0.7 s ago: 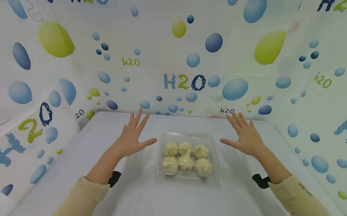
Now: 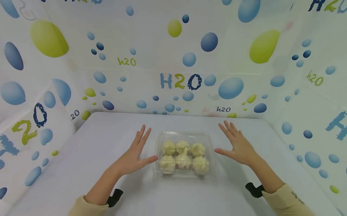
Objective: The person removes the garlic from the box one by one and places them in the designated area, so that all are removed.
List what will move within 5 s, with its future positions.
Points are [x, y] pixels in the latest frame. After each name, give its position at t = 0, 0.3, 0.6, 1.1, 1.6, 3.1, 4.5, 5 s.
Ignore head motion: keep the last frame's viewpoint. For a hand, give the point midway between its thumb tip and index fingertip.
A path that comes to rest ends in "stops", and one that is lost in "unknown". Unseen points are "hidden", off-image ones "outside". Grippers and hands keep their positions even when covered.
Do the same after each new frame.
left hand: [150, 142] [152, 147] [154, 151] [155, 154] [156, 154] [159, 155] [158, 151] [157, 151]
right hand: [213, 137] [211, 141] [209, 145] [206, 150] [203, 153] [199, 156] [199, 150] [199, 149]

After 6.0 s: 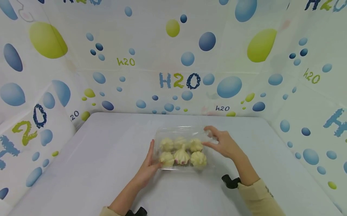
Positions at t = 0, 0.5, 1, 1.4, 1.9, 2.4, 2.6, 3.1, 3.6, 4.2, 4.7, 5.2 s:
right hand: [199, 137] [202, 127] [204, 117] [203, 114] [201, 115] [200, 120] [199, 121] [198, 124] [198, 125] [199, 123] [198, 124] [192, 125]

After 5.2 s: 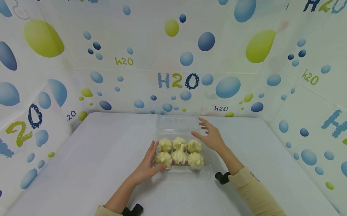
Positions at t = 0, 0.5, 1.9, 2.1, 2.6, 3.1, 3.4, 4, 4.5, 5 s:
garlic bulb: [165, 146] [165, 146] [165, 146] [165, 146] [165, 146] [165, 146] [163, 145] [164, 145] [164, 142] [166, 138]
right hand: [191, 125] [185, 128] [162, 138] [161, 139] [158, 142] [156, 143] [155, 143] [156, 143] [157, 140] [159, 136]

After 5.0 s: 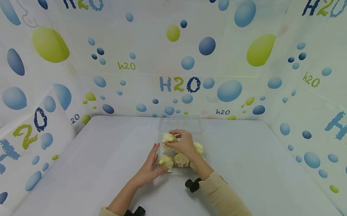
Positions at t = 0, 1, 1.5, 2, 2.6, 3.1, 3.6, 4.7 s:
garlic bulb: [169, 140] [180, 138] [187, 137] [196, 136] [208, 136] [214, 136] [217, 138] [218, 143]
right hand: [162, 138] [173, 136] [181, 134] [191, 133] [203, 131] [209, 132] [214, 135] [214, 139]

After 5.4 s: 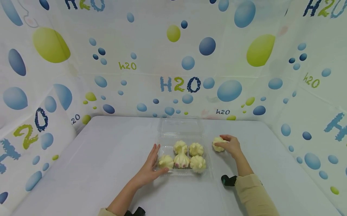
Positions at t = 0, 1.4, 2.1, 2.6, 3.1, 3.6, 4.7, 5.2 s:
right hand: [214, 140] [217, 132] [211, 131] [203, 133] [191, 135] [180, 139] [174, 142] [175, 145]

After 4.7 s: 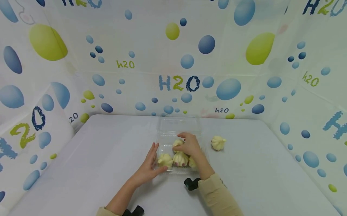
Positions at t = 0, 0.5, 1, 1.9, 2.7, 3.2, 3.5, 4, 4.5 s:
garlic bulb: [179, 146] [179, 146] [179, 143] [185, 134] [200, 134] [208, 132] [215, 131] [230, 131] [235, 132]
right hand: [171, 142] [172, 146] [173, 142] [181, 132] [196, 131] [205, 129] [212, 128] [227, 127] [234, 129]

